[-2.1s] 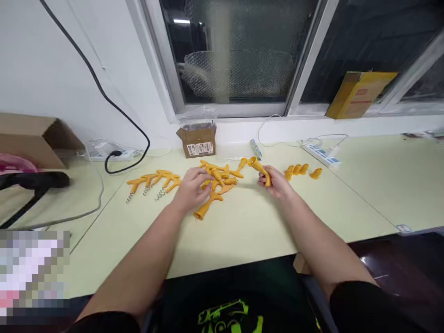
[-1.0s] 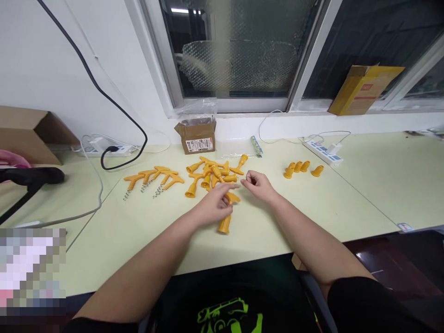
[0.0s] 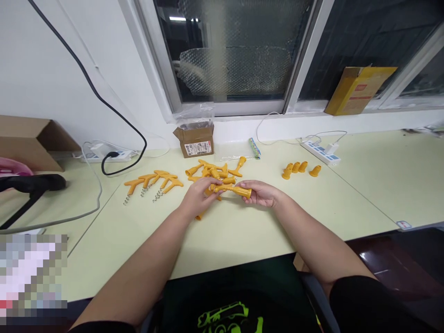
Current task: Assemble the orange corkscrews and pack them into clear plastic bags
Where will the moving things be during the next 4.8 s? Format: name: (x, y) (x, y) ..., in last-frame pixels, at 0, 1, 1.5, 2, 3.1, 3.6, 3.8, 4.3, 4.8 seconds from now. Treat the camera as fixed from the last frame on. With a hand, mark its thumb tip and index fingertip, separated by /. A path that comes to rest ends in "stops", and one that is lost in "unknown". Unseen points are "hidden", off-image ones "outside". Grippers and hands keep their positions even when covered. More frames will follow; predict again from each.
orange T-handle corkscrew: (220, 188) (212, 178) (208, 184) (203, 183) (137, 192) (148, 191) stops
orange corkscrew sleeve: (243, 192) (250, 178) (250, 179) (250, 177) (304, 167) (300, 180) stops
left hand: (222, 192)/(221, 185) (213, 179)/(208, 169) (217, 185)/(214, 178) (213, 184)/(213, 177) (144, 197)/(137, 190) (156, 195)/(145, 185) (156, 195)/(145, 184) (159, 192)/(149, 188) (198, 187)/(201, 184)
right hand: (238, 186)/(237, 187) (246, 180)/(244, 172) (249, 184)/(247, 177) (247, 182)/(246, 176) (301, 171)/(302, 165) (299, 177)/(302, 173) (299, 177)/(303, 173) (241, 189)/(234, 178) (243, 188)/(237, 180)

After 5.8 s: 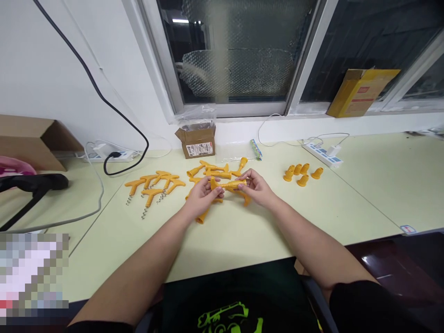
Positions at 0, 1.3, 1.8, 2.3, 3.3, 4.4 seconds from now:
orange T-handle corkscrew: (216, 186) (205, 191) (210, 188) (159, 173) (154, 181) (157, 182)
orange corkscrew sleeve: (239, 184) (228, 195) (236, 188) (271, 173) (297, 187) (297, 187)
orange T-handle corkscrew: hidden hidden hidden (246, 196) (247, 196) (218, 195)
left hand: (222, 188)/(218, 182) (208, 182)/(205, 190) (213, 183)/(208, 193) (166, 170)/(163, 169) (161, 183)/(155, 177) (226, 199)/(226, 193)
right hand: (239, 186)/(243, 182) (226, 202)/(225, 196) (233, 193)/(232, 188) (269, 176)/(266, 170) (246, 203)/(245, 193) (228, 202)/(230, 192)

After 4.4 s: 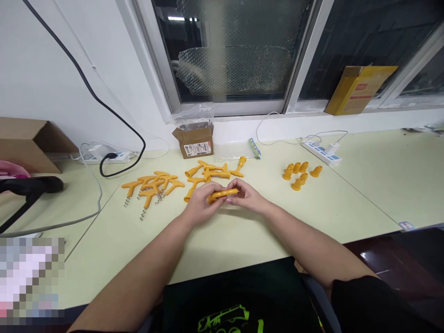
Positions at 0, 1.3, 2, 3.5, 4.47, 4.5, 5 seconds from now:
orange T-handle corkscrew: (216, 195) (209, 190) (210, 188) (165, 178) stops
orange corkscrew sleeve: (232, 191) (234, 190) (236, 187) (282, 176) stops
left hand: (225, 199)/(225, 193) (210, 185)/(205, 192) (212, 196)/(207, 194) (175, 184)/(169, 173) (204, 193)/(208, 194) (205, 195)/(209, 196) (212, 211)/(215, 205)
right hand: (227, 202)/(229, 192) (233, 193)/(232, 190) (235, 193)/(231, 185) (282, 179)/(282, 171) (226, 210)/(218, 206) (227, 209)/(220, 204) (235, 205)/(229, 201)

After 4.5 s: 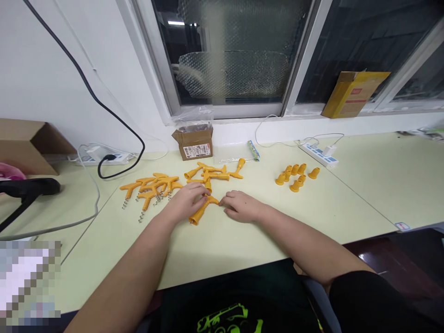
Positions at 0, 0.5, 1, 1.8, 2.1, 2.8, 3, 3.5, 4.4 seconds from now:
orange T-handle corkscrew: (210, 201) (214, 207) (214, 186) (210, 198) (213, 193) (214, 190) (211, 187) (189, 178) (145, 184)
orange corkscrew sleeve: (196, 216) (198, 223) (217, 207) (233, 198) (235, 190) (238, 188) (239, 188) (248, 186) (272, 183)
left hand: (205, 197)/(209, 198) (211, 213)/(214, 206) (214, 190)/(205, 187) (213, 189)/(207, 184) (213, 189)/(214, 191) (215, 197)/(212, 189) (215, 196)/(214, 186) (189, 176)/(188, 177) (149, 190)/(143, 184)
right hand: (226, 210)/(219, 206) (234, 206)/(228, 202) (227, 195)/(224, 192) (230, 203)/(224, 197) (233, 193)/(229, 190) (235, 191)/(232, 188) (233, 192)/(233, 186) (245, 189)/(242, 180) (244, 188)/(241, 177)

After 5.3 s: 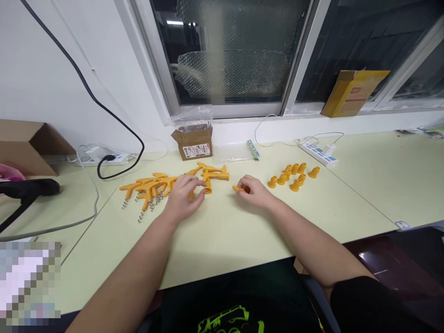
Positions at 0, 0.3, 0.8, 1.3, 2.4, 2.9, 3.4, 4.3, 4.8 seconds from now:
orange T-handle corkscrew: (239, 189) (236, 197) (211, 191) (211, 189) (162, 173) (135, 187) (136, 187) (146, 182) (144, 187)
orange corkscrew sleeve: (229, 203) (225, 219) (232, 194) (235, 188) (277, 168) (287, 191) stops
orange T-handle corkscrew: (211, 175) (211, 175) (211, 175) (211, 175) (211, 175) (211, 175) (211, 175) (228, 169) (214, 188)
orange corkscrew sleeve: (224, 177) (224, 177) (224, 177) (224, 177) (224, 177) (224, 177) (224, 177) (246, 177) (240, 189)
left hand: (203, 192)/(206, 187) (229, 210)/(235, 190) (219, 193)/(214, 184) (220, 192)/(213, 179) (172, 174)/(169, 172) (144, 190)/(130, 185) (146, 191)/(130, 187) (160, 181)/(148, 174) (226, 189)/(223, 183)
right hand: (238, 192)/(241, 193) (233, 190)/(234, 190) (231, 187)/(229, 192) (234, 188)/(233, 188) (274, 171)/(272, 165) (285, 193)/(288, 187) (236, 202)/(228, 188) (246, 173)/(246, 175) (240, 187)/(240, 188)

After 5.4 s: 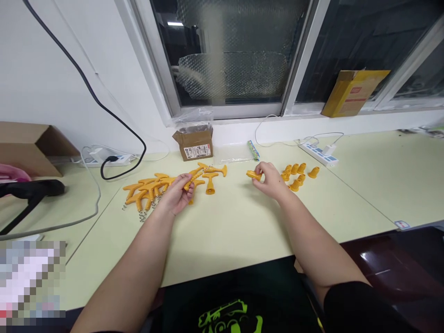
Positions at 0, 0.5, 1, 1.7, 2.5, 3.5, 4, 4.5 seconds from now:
orange T-handle corkscrew: (191, 179) (184, 175) (142, 186) (143, 186) (146, 192) hidden hidden hidden
orange corkscrew sleeve: (253, 175) (253, 185) (256, 184) (261, 183) stops
orange T-handle corkscrew: (210, 176) (210, 176) (210, 176) (215, 183) (215, 186) (200, 180) (146, 172) (153, 182)
orange corkscrew sleeve: (210, 188) (210, 188) (210, 188) (220, 197) (237, 187) (240, 185) (267, 196) (270, 194)
left hand: (195, 177)/(189, 177) (192, 178)/(186, 176) (151, 187)/(133, 181) (153, 185)/(132, 176) (215, 196)/(218, 188) (199, 177)/(198, 178) (152, 173)/(135, 173) (157, 186)/(150, 181)
right hand: (255, 180)/(254, 174) (255, 190)/(252, 185) (255, 184)/(252, 176) (220, 202)/(215, 193) (236, 183)/(234, 187) (240, 190)/(242, 184) (265, 200)/(264, 194) (266, 195)/(266, 193)

